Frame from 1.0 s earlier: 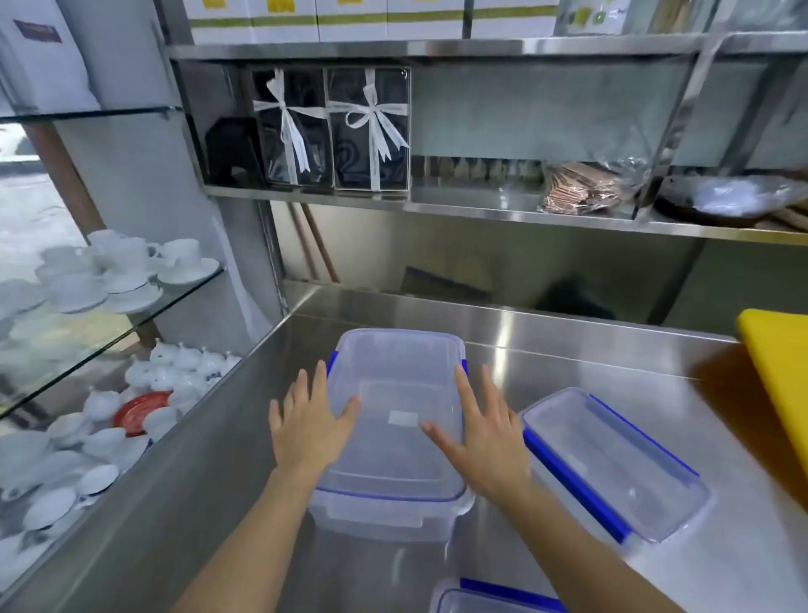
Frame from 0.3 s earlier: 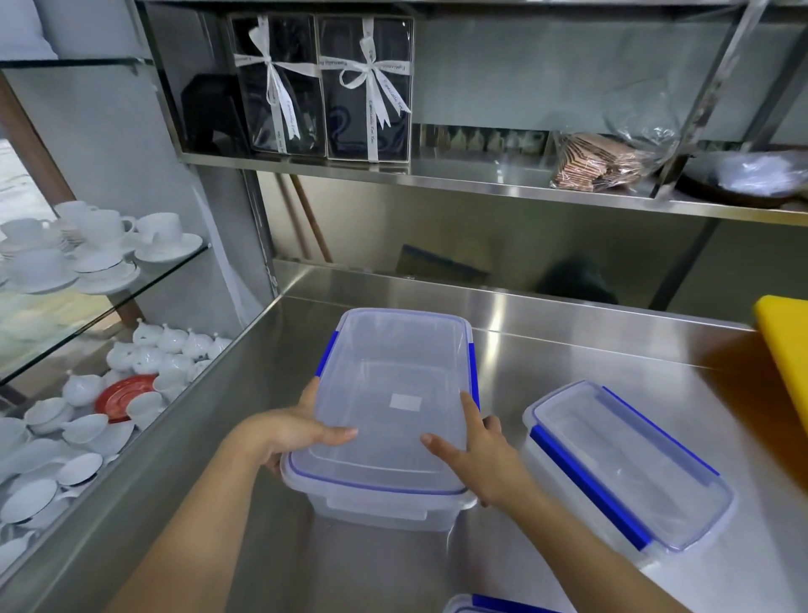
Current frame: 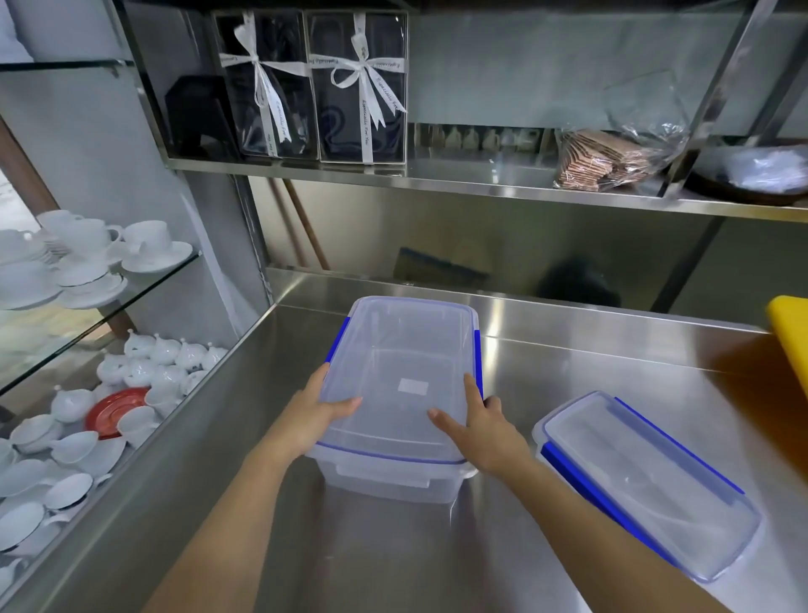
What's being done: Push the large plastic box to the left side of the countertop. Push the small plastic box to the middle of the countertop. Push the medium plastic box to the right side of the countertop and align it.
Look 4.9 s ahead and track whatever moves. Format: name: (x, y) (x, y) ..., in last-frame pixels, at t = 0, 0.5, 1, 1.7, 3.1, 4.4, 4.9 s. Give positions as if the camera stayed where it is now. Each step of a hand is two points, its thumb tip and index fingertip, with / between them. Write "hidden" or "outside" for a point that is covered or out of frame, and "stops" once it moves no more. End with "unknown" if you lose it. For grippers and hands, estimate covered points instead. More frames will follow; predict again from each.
large clear plastic box with blue clips: (399, 392) (408, 365) (392, 362) stops
small clear plastic box with blue clips: (646, 487) (646, 487) (646, 487) (625, 458) (580, 367) (573, 370) (573, 370)
medium clear plastic box with blue label: outside outside outside outside hidden outside (737, 597)
left hand: (365, 397)/(337, 363) (361, 355)/(341, 339) (511, 357)/(490, 337) (676, 506)/(597, 430) (574, 411)/(556, 370) (553, 562)/(520, 524) outside/(659, 563)
right hand: (430, 407)/(467, 369) (436, 372)/(466, 343) (552, 384)/(560, 366) (631, 476)/(665, 430) (596, 413)/(608, 374) outside/(628, 602) (801, 608)/outside

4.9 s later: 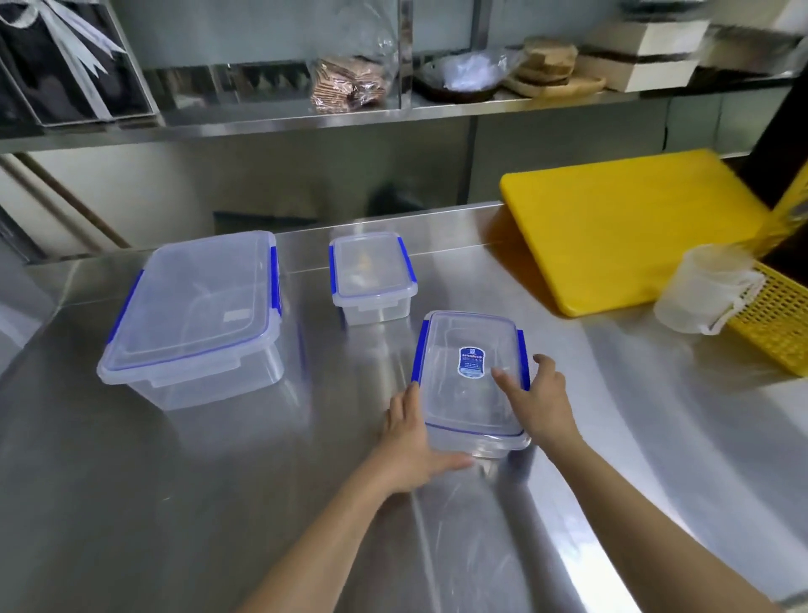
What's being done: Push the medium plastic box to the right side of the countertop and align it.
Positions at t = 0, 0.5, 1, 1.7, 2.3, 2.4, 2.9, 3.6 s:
medium clear plastic box with blue label: (471, 379) (481, 350) (470, 280) (468, 253) (486, 252) stops
left hand: (472, 459)/(420, 379) (472, 400)/(446, 352) (449, 315)/(451, 302) (466, 284)/(457, 273) (434, 251)/(420, 243) (388, 251)/(372, 242) (358, 279)/(329, 275) (221, 285)/(183, 278)
right hand: (493, 366)/(527, 357) (499, 404)/(505, 351) (491, 315)/(489, 278) (484, 280)/(492, 252) (478, 252)/(486, 235) (444, 255)/(451, 238) (399, 298)/(398, 266) (271, 333)/(280, 279)

